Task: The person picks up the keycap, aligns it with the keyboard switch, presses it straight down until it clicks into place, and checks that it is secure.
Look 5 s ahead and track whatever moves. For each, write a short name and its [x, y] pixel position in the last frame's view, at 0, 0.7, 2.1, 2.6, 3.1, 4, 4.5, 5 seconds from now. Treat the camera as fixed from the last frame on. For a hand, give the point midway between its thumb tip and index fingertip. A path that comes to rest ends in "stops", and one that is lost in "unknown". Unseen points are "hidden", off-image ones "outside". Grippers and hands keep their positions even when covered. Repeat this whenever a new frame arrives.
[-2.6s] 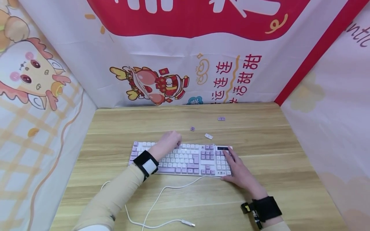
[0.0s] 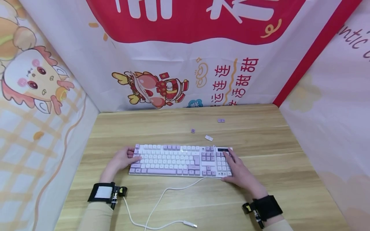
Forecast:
small purple keycap: [193, 131] [193, 131] [193, 131] [190, 130] hidden hidden [199, 132] [202, 131]
right hand: [219, 165] [219, 163] [191, 134] [188, 131] [189, 133] [191, 135] [195, 133] [197, 132]

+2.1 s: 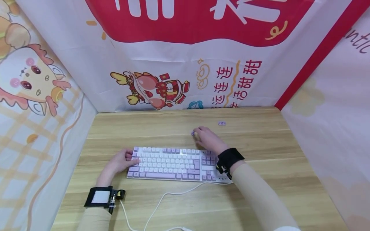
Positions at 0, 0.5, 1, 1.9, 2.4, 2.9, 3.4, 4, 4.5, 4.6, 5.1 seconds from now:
small purple keycap: [193, 133] [190, 133] hidden hidden [199, 135] [202, 134] [202, 137] [205, 141] [204, 149] stops
right hand: [192, 137] [188, 134] [189, 136] [191, 138] [196, 136] [198, 135] [197, 138] [200, 141] [199, 149] stops

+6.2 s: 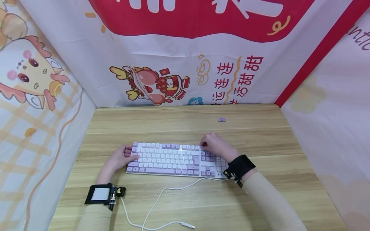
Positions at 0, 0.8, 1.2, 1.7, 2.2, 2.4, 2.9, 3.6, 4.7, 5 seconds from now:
right hand: [198, 148] [199, 149] [199, 149] [199, 149] [199, 148] [199, 148] [207, 139] [207, 136] stops

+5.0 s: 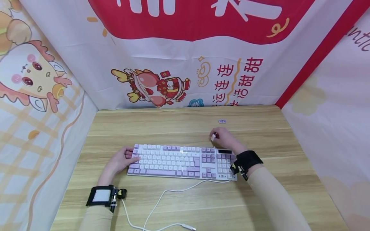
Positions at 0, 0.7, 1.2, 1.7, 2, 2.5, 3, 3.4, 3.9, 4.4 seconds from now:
wide white keycap: [213, 137] [215, 137] [215, 143] [218, 155] [220, 164] [222, 172] stops
right hand: [209, 138] [210, 139] [211, 143] [213, 156] [216, 165] [218, 174] [219, 176] stops

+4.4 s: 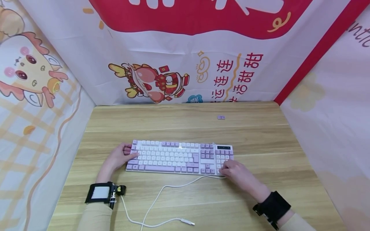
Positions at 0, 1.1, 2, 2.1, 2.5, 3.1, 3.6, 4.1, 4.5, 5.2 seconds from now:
right hand: [218, 174] [219, 173] [219, 174] [220, 173] [218, 171] [218, 162] [222, 135] [221, 124] [217, 123] [218, 126]

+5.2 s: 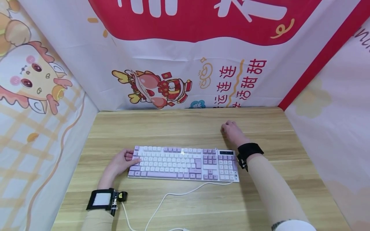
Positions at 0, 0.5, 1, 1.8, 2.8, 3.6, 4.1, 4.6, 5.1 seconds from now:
long purple keycap: [223, 125] [223, 127] [221, 130] [225, 133] [227, 150] [236, 171] [236, 174] stops
right hand: [221, 132] [219, 129] [217, 129] [220, 132] [222, 149] [233, 171] [233, 175] stops

